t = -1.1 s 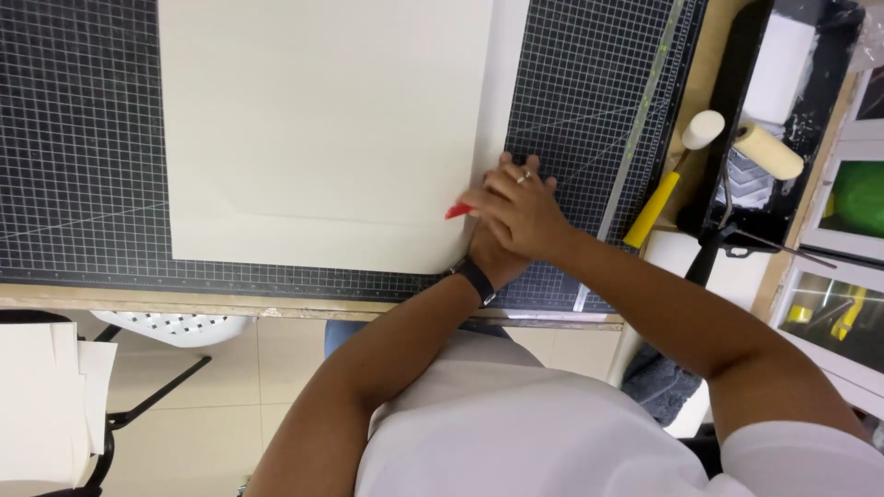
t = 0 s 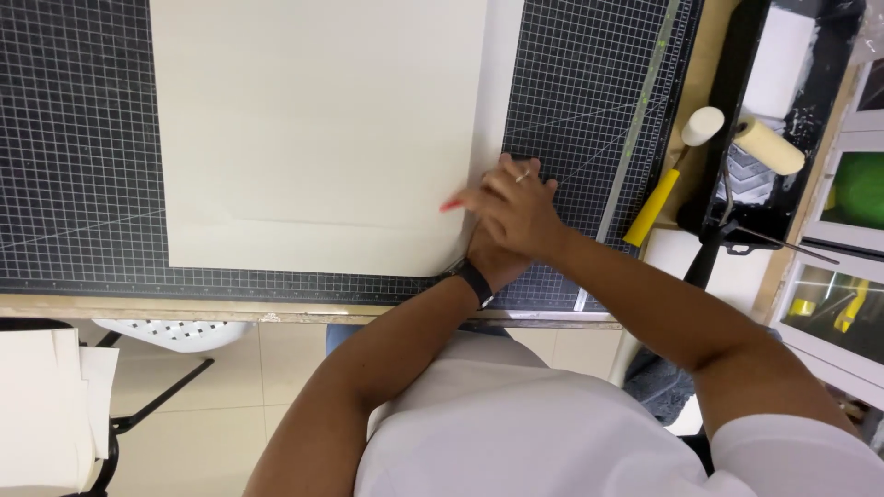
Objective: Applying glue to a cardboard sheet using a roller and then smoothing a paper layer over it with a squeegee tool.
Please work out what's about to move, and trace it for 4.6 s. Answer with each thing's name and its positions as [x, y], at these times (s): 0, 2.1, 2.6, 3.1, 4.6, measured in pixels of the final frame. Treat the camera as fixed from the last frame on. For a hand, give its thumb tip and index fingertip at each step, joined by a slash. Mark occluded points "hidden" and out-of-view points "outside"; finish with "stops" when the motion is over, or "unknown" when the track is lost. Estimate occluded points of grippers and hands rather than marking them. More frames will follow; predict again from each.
red plastic squeegee: [454, 204] outside outside hidden [407, 237]
left hand: [504, 186]/[494, 176] [391, 181]/[348, 119] [249, 135]/[192, 80] [186, 162]/[157, 118] [380, 276]/[355, 240]
right hand: [474, 192]/[453, 182] outside outside unknown

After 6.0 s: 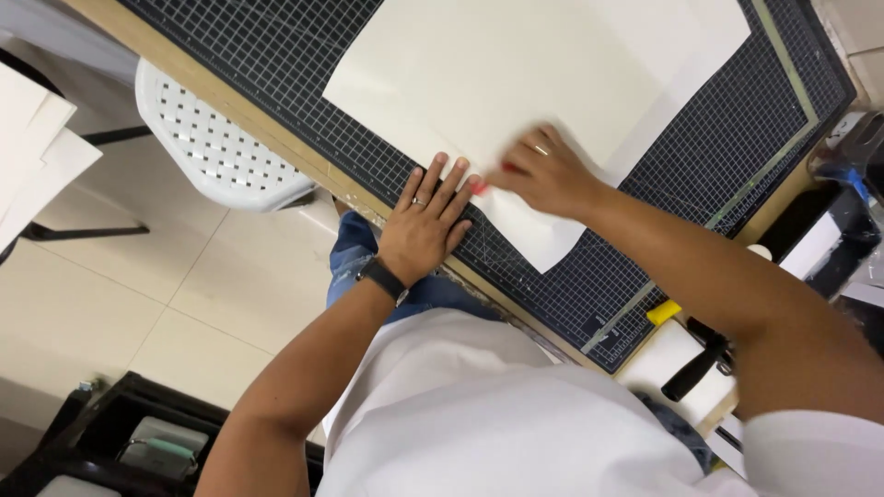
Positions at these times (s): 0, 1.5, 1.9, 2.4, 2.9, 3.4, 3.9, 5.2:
red plastic squeegee: [483, 185] [548, 224] [529, 219] [562, 232] [521, 199] [387, 47] hidden outside
left hand: [473, 223]/[479, 180] [473, 224]/[481, 180] [472, 225]/[481, 181] [473, 224]/[482, 181] [473, 224]/[481, 180] [471, 222]/[474, 182] [454, 215]/[468, 177] [432, 204]/[452, 171]
right hand: [493, 180]/[486, 182] [549, 211]/[541, 212] [539, 204]/[526, 208] [576, 220]/[558, 224] [532, 190]/[522, 193] [402, 61]/[389, 37] unknown

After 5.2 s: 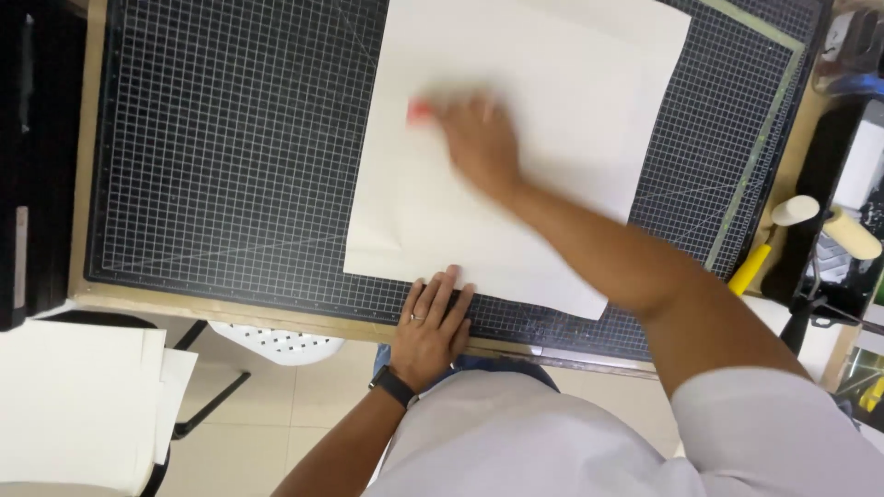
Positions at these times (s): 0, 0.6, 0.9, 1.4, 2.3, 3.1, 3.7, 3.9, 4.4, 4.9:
red plastic squeegee: [420, 110] [425, 162] [427, 187] [469, 70] [480, 18] [460, 24] [513, 88] [500, 202] [542, 144] [586, 93]
right hand: [450, 126]/[429, 107] [487, 47]/[480, 30] [461, 181]/[430, 168] [479, 105]/[473, 77] [488, 50]/[488, 22] [470, 83]/[453, 57] [532, 120]/[531, 96] [527, 200]/[515, 188] [562, 161]/[549, 145] [598, 121]/[586, 103]

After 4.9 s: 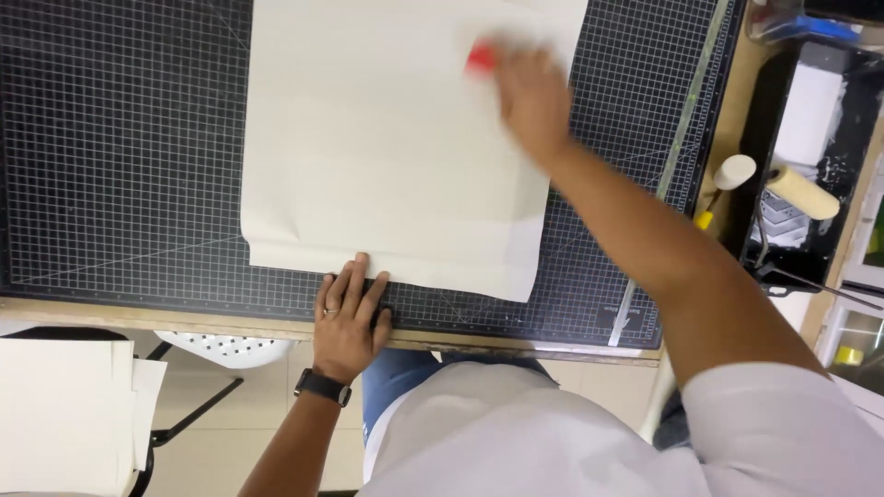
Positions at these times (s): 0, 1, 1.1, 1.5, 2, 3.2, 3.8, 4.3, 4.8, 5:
red plastic squeegee: [482, 58] [531, 58] [525, 90] [503, 207] [503, 241] [515, 141] [499, 243] outside outside outside
left hand: [387, 307]/[385, 274] [386, 306]/[386, 272] [386, 307]/[386, 273] [386, 304]/[386, 270] [388, 305]/[386, 270] [582, 288]/[570, 232] [582, 278]/[559, 240] [581, 285]/[574, 227] [480, 156]/[478, 105] [451, 71]/[446, 14]
right hand: [500, 87]/[483, 69] [534, 102]/[528, 81] unknown

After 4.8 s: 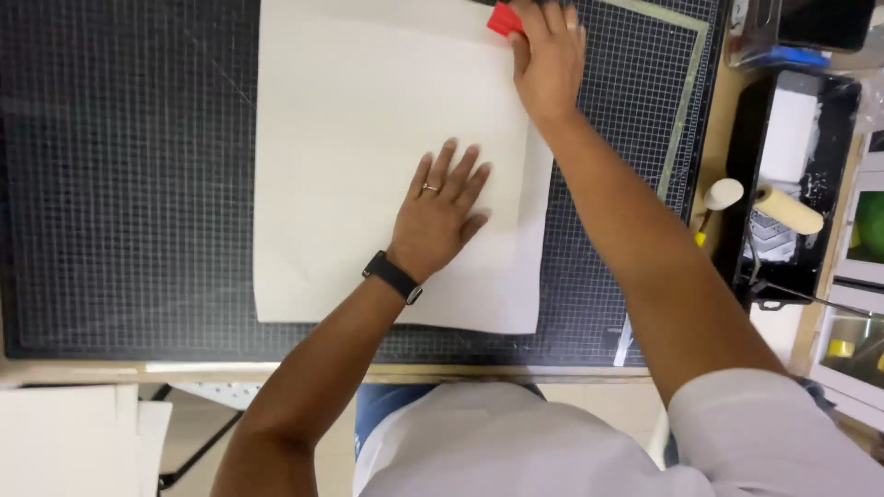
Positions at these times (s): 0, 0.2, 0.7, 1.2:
red plastic squeegee: [506, 19] [509, 34] [542, 44] [531, 35]
left hand: [487, 205]/[484, 159] [456, 126]/[449, 75] [408, 78]/[385, 20] [351, 128]/[319, 72]
right hand: [517, 30]/[510, 8] [519, 53]/[525, 19] [535, 62]/[547, 35] [520, 56]/[539, 19]

